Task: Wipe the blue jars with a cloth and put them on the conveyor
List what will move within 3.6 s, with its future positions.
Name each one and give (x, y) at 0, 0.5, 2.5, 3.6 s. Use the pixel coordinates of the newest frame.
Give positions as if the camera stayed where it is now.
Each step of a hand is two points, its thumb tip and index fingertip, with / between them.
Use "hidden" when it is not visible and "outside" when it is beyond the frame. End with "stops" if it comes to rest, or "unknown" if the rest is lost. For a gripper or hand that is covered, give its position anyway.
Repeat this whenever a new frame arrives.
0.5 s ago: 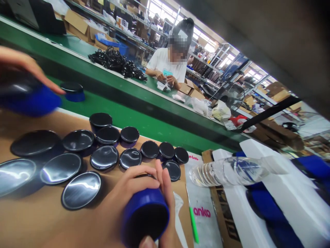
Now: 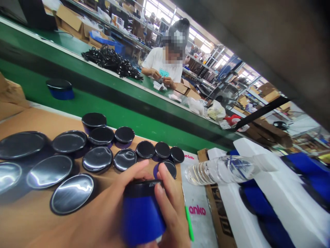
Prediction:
blue jar with black lid: (143, 210) (146, 205) (145, 204) (150, 203)
left hand: (131, 194)/(145, 166) (151, 241)/(158, 177) (137, 203)/(152, 176) (141, 210)/(151, 186)
right hand: (127, 232)/(152, 186) (196, 233)/(181, 191) (192, 205)/(166, 177) (147, 242)/(168, 167)

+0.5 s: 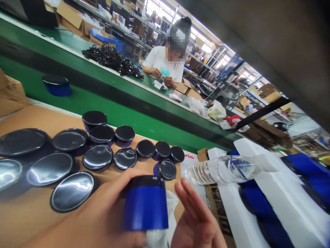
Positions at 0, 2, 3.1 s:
left hand: (151, 239)/(158, 175) (137, 201)/(152, 175) (141, 208)/(151, 184)
right hand: (196, 232)/(181, 189) (193, 203)/(166, 176) (147, 239)/(168, 166)

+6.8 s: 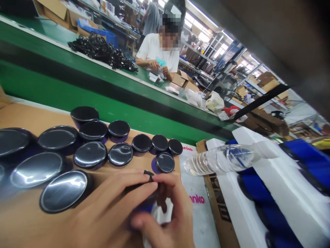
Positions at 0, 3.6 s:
blue jar with black lid: (144, 196) (147, 210)
right hand: (136, 219)/(155, 180) (158, 214)/(158, 189)

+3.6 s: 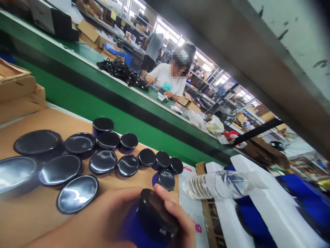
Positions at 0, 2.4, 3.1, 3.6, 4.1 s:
blue jar with black lid: (152, 222) (216, 236) stops
blue jar with black lid: (164, 180) (168, 180) (160, 219) (148, 214) (143, 212)
left hand: outside/(169, 216) (128, 193)/(149, 178) (132, 216)/(154, 189) (127, 210)/(134, 179) (136, 219)/(143, 183)
right hand: (162, 226)/(165, 201) (159, 190)/(174, 170) (162, 229)/(171, 171) (180, 186)/(179, 187) (175, 204)/(173, 183)

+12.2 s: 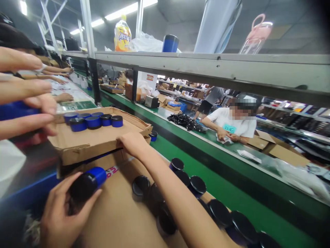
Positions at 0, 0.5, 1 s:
shallow cardboard tray: (98, 134) (97, 126) (97, 137)
left hand: (97, 186)/(80, 171) (129, 138)/(125, 130) (127, 173)/(130, 164)
right hand: (117, 148)/(118, 144) (113, 130)/(112, 129) (120, 147)/(122, 145)

